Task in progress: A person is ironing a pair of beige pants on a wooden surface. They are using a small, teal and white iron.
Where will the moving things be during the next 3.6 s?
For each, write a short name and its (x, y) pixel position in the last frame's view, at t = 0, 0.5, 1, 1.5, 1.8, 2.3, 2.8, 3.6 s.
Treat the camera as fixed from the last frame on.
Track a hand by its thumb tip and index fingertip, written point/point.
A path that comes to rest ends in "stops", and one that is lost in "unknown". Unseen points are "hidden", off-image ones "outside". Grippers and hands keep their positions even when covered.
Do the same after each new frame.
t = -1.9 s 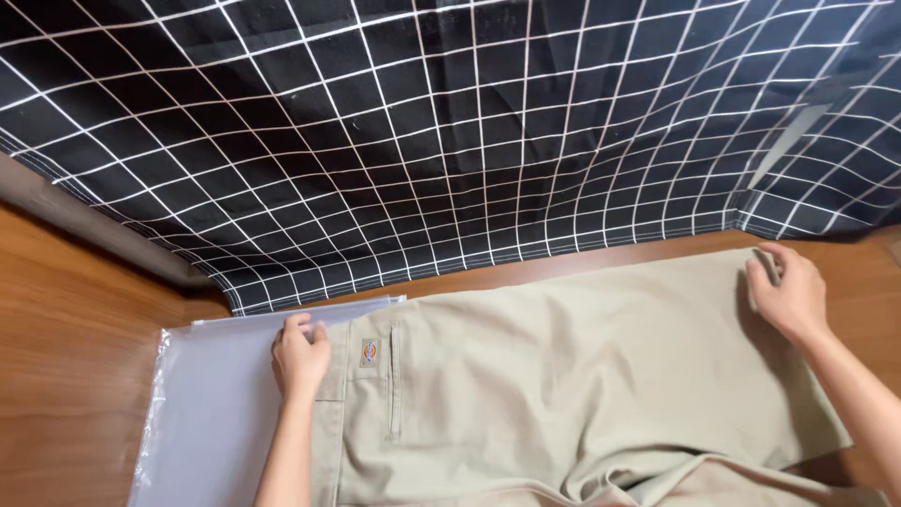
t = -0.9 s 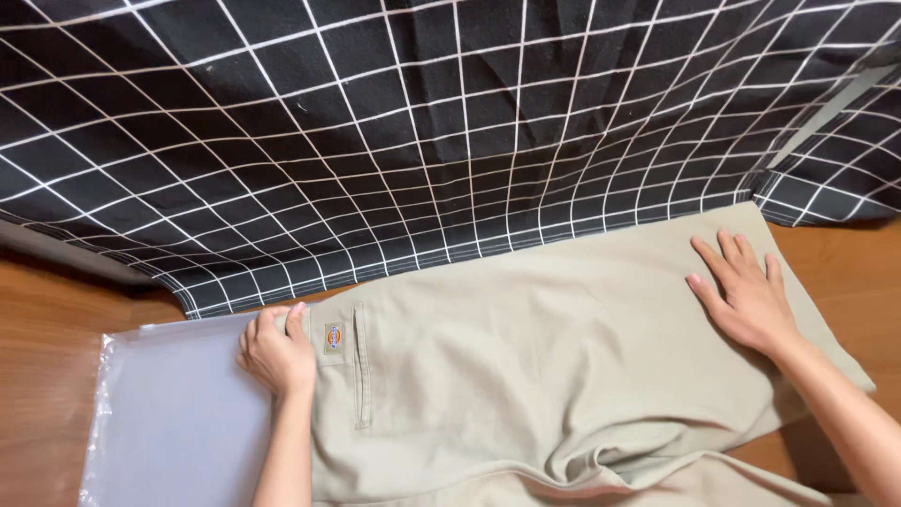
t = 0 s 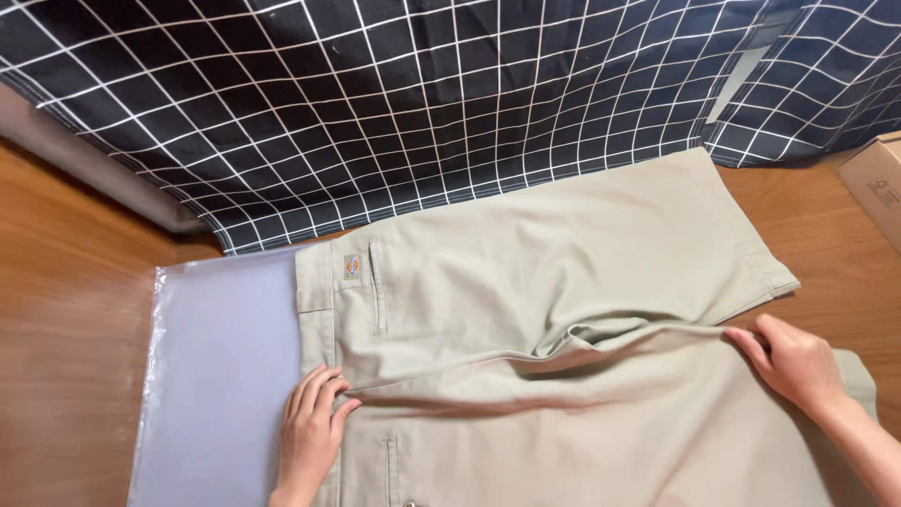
left hand: (355, 401)/(345, 387) (397, 400)/(386, 363) (484, 386)/(474, 345) (564, 345)/(578, 353) (560, 359)/(577, 346) (540, 359)/(539, 320) (454, 383)/(411, 330) (487, 378)/(470, 335)
right hand: (731, 335)/(762, 347) (579, 370)/(575, 330) (617, 357)/(605, 343) (682, 343)/(655, 308) (692, 333)/(686, 295) (667, 329)/(648, 302) (610, 311)/(597, 314) (676, 347)/(663, 310)

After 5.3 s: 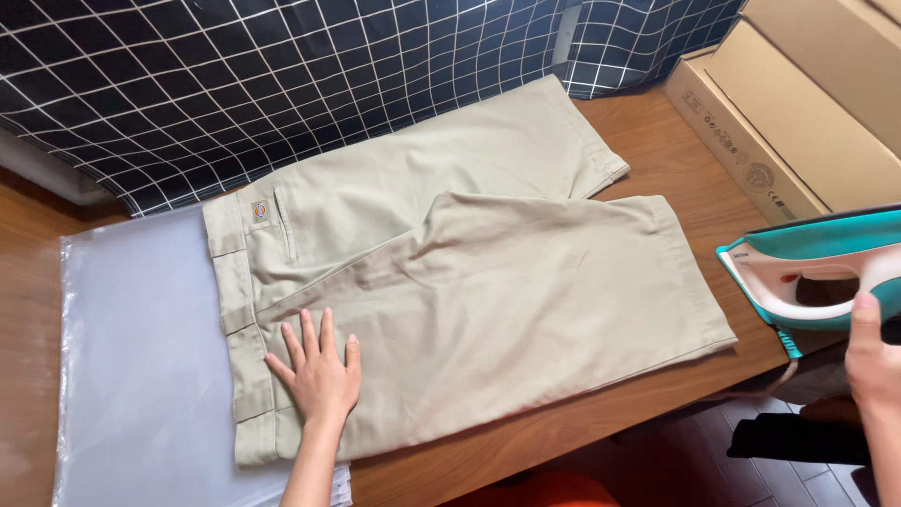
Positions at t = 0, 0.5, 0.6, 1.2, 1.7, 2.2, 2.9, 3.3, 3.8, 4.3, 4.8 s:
teal and white iron: hidden (819, 259) (785, 263) (523, 299) (370, 334) (428, 325) (388, 330) (363, 346) (379, 393) (424, 378) (484, 343)
left hand: (352, 340)/(326, 311) (345, 338)/(328, 313) (326, 336)/(318, 319) (224, 333)/(215, 328) (244, 325)/(226, 330) (242, 325)/(224, 330) (241, 329)/(226, 336) (239, 331)/(228, 335) (231, 330)/(222, 331) (237, 333)/(231, 328) (309, 342)/(289, 314)

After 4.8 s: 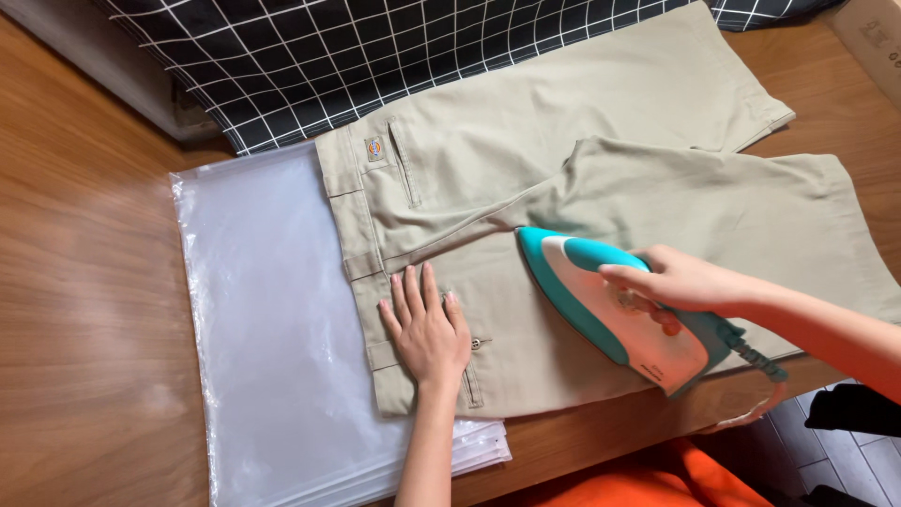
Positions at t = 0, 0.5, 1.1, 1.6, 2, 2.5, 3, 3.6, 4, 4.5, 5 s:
teal and white iron: (626, 307) (676, 315) (529, 339) (702, 301) (819, 285) outside outside outside outside stops
left hand: (450, 298)/(426, 267) (428, 304)/(413, 276) (458, 299)/(453, 262) (465, 297)/(459, 260) (468, 298)/(462, 264) (549, 284)/(531, 251) (558, 278)/(539, 242) (560, 278)/(541, 242) (563, 275)/(550, 237) (633, 257)/(641, 221) (636, 248)/(640, 213)
right hand: (604, 272)/(626, 296) (661, 272)/(686, 307) (508, 319)/(518, 335) (708, 259)/(714, 279) (850, 226)/(846, 248) outside outside outside outside (883, 265)/(883, 297) outside

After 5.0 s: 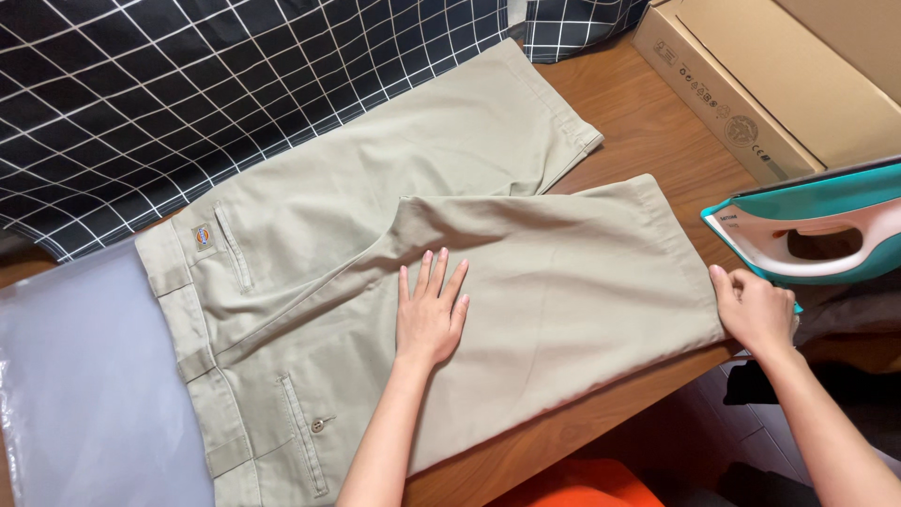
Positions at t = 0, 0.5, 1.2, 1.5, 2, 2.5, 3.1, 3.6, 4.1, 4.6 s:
teal and white iron: (814, 228) (814, 228) (814, 228) (814, 228) (832, 229) (651, 306) (344, 438) (393, 387) (593, 311) (608, 328)
left hand: (464, 298)/(463, 263) (511, 343)/(499, 298) (552, 359)/(544, 306) (493, 308)/(485, 268) (423, 310)/(425, 285) (253, 376)/(262, 351) (216, 390)/(237, 373) (262, 375)/(259, 370) (263, 374)/(265, 369) (255, 377)/(260, 370)
right hand: (715, 270)/(726, 302) (675, 244)/(689, 229) (619, 218)/(620, 187) (718, 289)/(706, 266) (833, 250)/(838, 256) unknown

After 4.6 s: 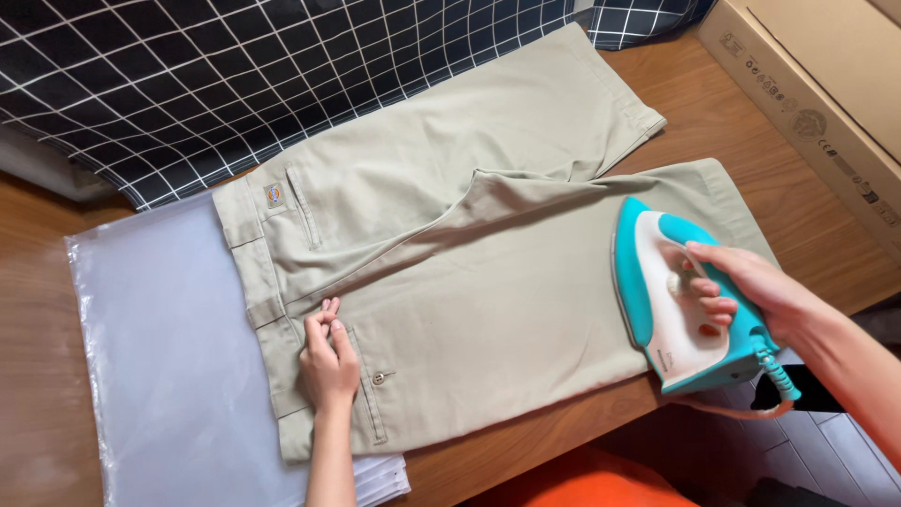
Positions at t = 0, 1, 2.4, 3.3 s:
teal and white iron: (683, 299) (506, 324) (623, 316) (577, 312)
left hand: (331, 326)/(336, 321) (323, 329)/(324, 312) (331, 327)/(332, 312) (459, 295)/(444, 264)
right hand: (683, 248)/(687, 269) (495, 299)/(508, 315) (616, 292)/(634, 313) (554, 295)/(576, 311)

